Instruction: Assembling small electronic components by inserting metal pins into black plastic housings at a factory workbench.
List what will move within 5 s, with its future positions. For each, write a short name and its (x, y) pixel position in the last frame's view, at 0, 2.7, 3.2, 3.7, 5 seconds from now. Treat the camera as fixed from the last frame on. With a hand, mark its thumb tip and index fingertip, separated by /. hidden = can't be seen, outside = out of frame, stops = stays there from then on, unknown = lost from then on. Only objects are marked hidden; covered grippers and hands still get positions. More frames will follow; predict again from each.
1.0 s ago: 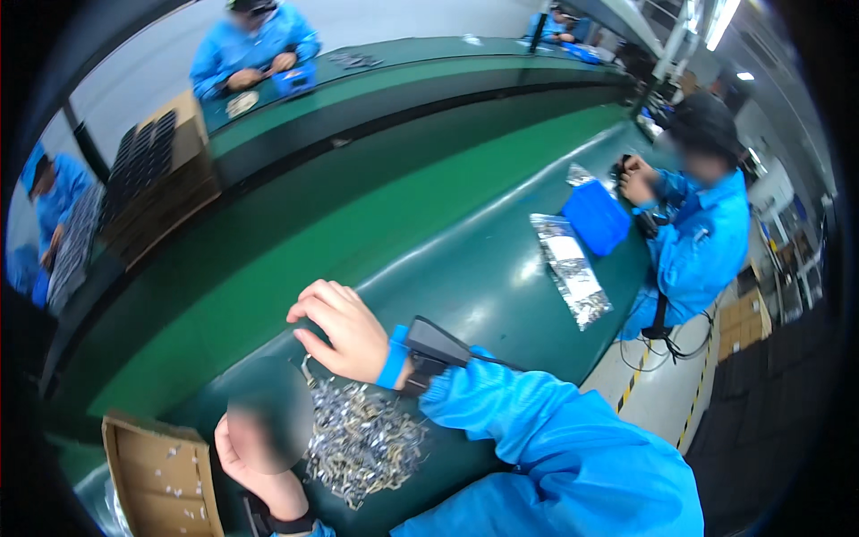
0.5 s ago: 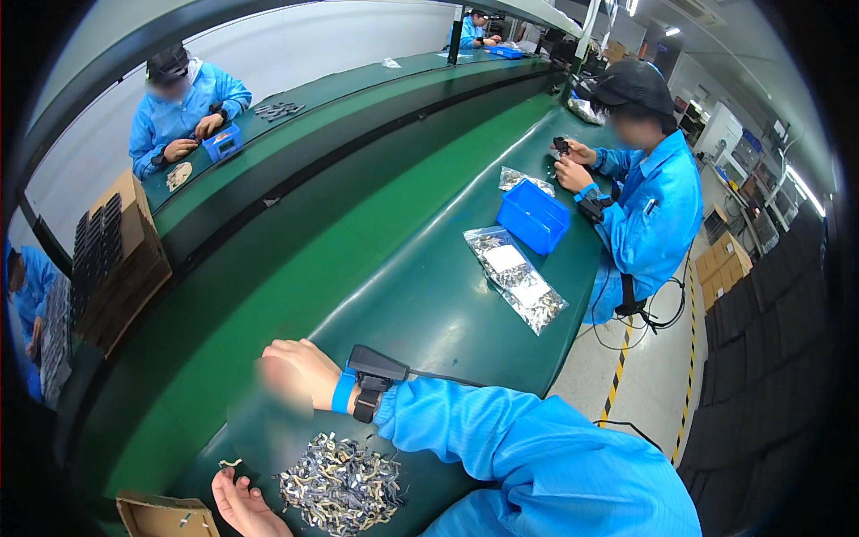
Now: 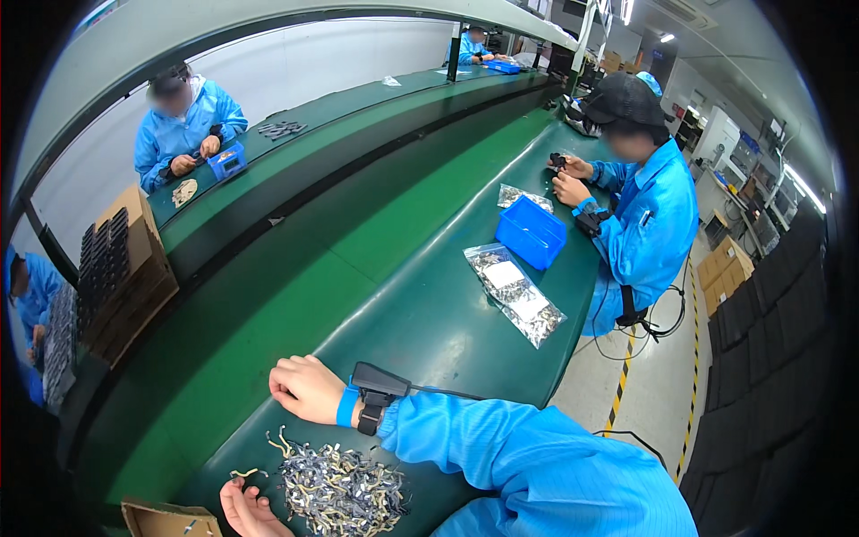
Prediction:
small tan flex cable: (247, 473) hidden (243, 468) (240, 466) (228, 467)
right hand: (280, 394)/(283, 392) (281, 393)/(283, 391) (281, 394)/(283, 392) (280, 393)/(283, 391) (332, 245)/(328, 240)

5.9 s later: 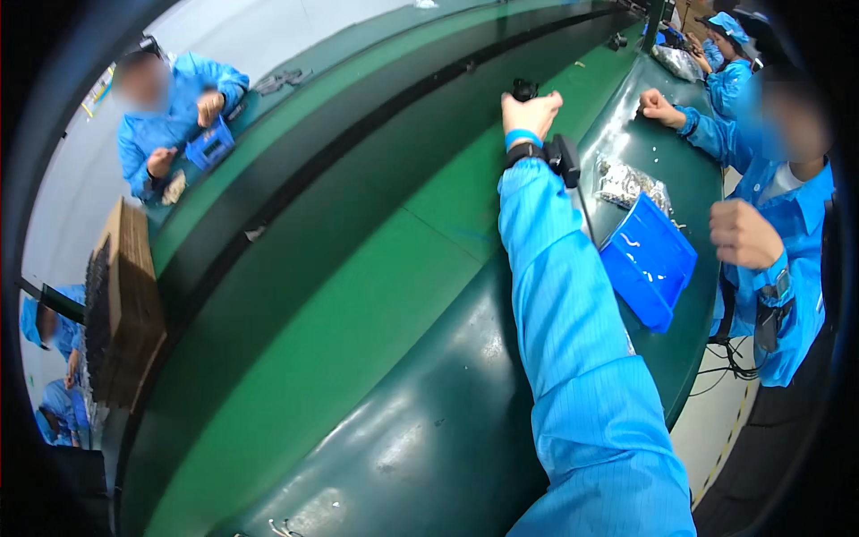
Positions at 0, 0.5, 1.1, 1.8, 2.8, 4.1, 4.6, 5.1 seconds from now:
black plastic housing: (525, 91) (489, 103) (169, 404) (180, 509) (178, 518) (186, 530) (176, 527) (182, 524)
left hand: outside outside (217, 455)/(94, 440) unknown
right hand: (507, 96)/(555, 93) (493, 102)/(495, 92) (171, 385)/(133, 348) (203, 521)/(119, 444) (189, 520)/(132, 459) (204, 531)/(168, 494) (202, 526)/(155, 496) (202, 518)/(152, 471)

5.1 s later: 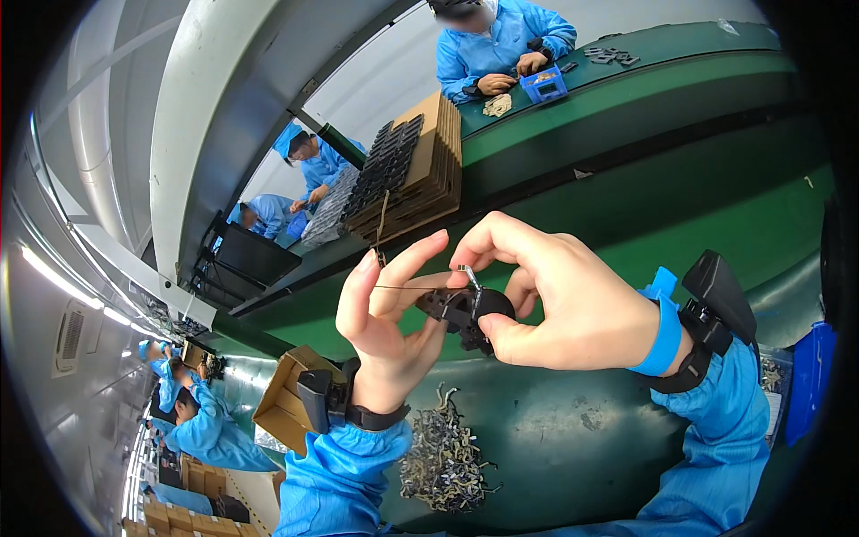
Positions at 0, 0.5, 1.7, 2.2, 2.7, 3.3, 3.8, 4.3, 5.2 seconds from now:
black plastic housing: (467, 314) (467, 314) (575, 207) (578, 193) (585, 226) (557, 287) (367, 380) stops
small tan flex cable: (383, 222) (388, 221) hidden hidden hidden (337, 411) hidden hidden (396, 363)
left hand: (450, 294)/(383, 254) (447, 305)/(383, 254) (175, 394)/(145, 385) (199, 411)/(192, 407) (254, 432)/(229, 419) (343, 433)/(328, 417) (387, 426)/(369, 415) (393, 390)/(376, 377) (404, 388)/(391, 366)
right hand: (488, 321)/(478, 268) (498, 333)/(473, 289) (592, 189)/(592, 180) (631, 194)/(630, 175) (594, 231)/(602, 222) (575, 286)/(585, 268) (607, 345)/(631, 315) (631, 329)/(649, 311) (624, 338)/(650, 325)

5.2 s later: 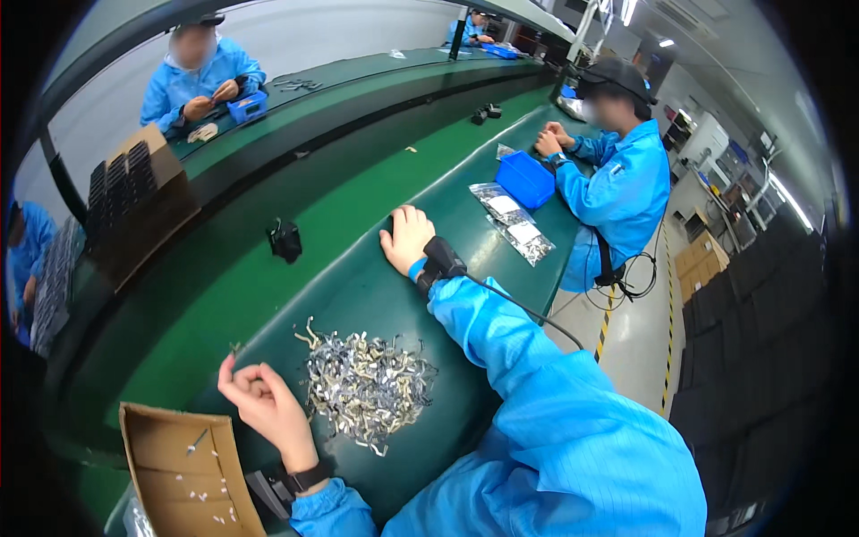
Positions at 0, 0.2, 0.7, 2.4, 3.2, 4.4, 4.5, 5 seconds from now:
black plastic housing: (479, 117) (479, 117) (479, 117) (461, 127) (330, 302) (404, 298) (397, 313) (356, 349)
small tan flex cable: (236, 348) (229, 353) (231, 358) (232, 371) (234, 327) hidden hidden (327, 344)
left hand: (262, 368)/(233, 356) (255, 375)/(226, 362) (252, 378)/(226, 369) (249, 389)/(226, 385) (319, 357)/(227, 348) (319, 472)/(279, 412) (333, 442)/(315, 380) (334, 422)/(328, 366)
right hand: (384, 235)/(396, 216) (384, 235)/(395, 216) (382, 238)/(392, 220) (462, 130)/(476, 124) (329, 298)/(296, 270) (418, 343)/(406, 252) (414, 355)/(406, 275) (374, 394)/(363, 315)

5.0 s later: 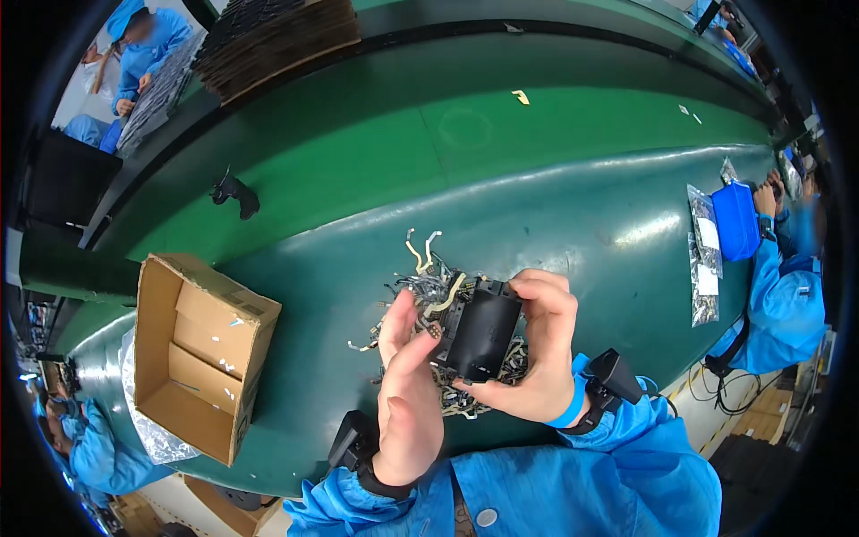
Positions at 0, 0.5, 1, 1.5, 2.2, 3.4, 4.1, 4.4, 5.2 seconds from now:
black plastic housing: (479, 329) (488, 324) (484, 329) (485, 331) (471, 336) (444, 365) (448, 372) stops
small tan flex cable: (446, 299) (466, 304) (471, 313) (466, 313) (452, 320) (411, 359) (429, 341) stops
left hand: (389, 410)/(430, 327) (406, 407)/(450, 342) (413, 407)/(462, 351) (422, 413)/(471, 355) (416, 409)/(443, 364) (424, 354)/(390, 376) (410, 373)/(406, 370) (431, 370)/(421, 369) (433, 369)/(420, 368)
right hand: (461, 375)/(517, 284) (465, 370)/(526, 281) (463, 376)/(519, 282) (465, 379)/(519, 281) (462, 380)/(500, 286) (452, 391)/(455, 345) (452, 405)/(461, 335) (450, 405)/(457, 337) (453, 404)/(452, 343)

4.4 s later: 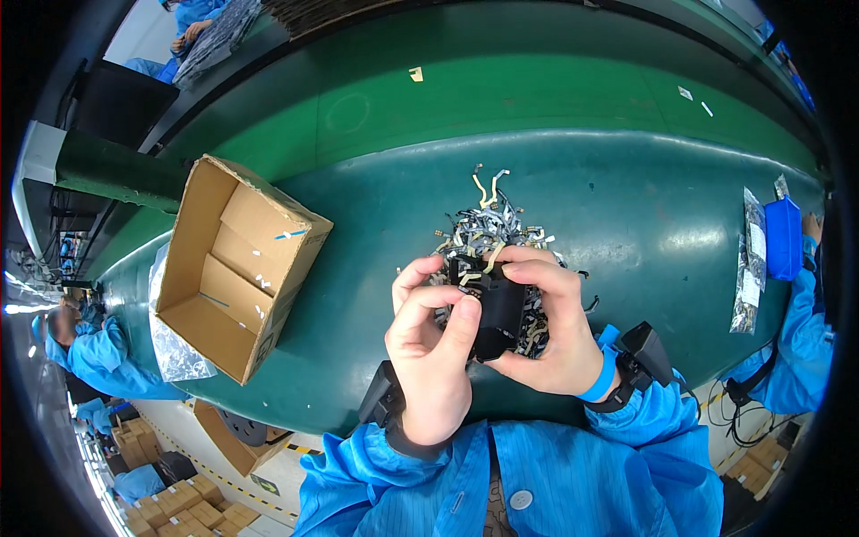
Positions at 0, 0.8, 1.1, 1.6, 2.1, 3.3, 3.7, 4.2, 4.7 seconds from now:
black plastic housing: (493, 307) (488, 309) (489, 310) (487, 314) (488, 309) (490, 313) (474, 301) (486, 312) (478, 321)
small tan flex cable: (482, 270) (481, 276) (482, 273) (494, 284) (486, 277) (507, 287) (500, 281) (506, 295) (510, 324)
left hand: (474, 304)/(464, 301) (476, 304)/(463, 300) (483, 306)/(471, 303) (464, 300)/(462, 312) (474, 311)/(463, 309) (477, 306)/(462, 304) (473, 308)/(463, 304) (486, 313)/(480, 312) (479, 321)/(471, 322)
right hand: (485, 349)/(508, 268) (487, 349)/(502, 273) (490, 349)/(503, 274) (492, 353)/(498, 285) (489, 349)/(497, 283) (495, 351)/(502, 296) (484, 354)/(496, 290) (511, 329)/(511, 290) (502, 344)/(502, 304)

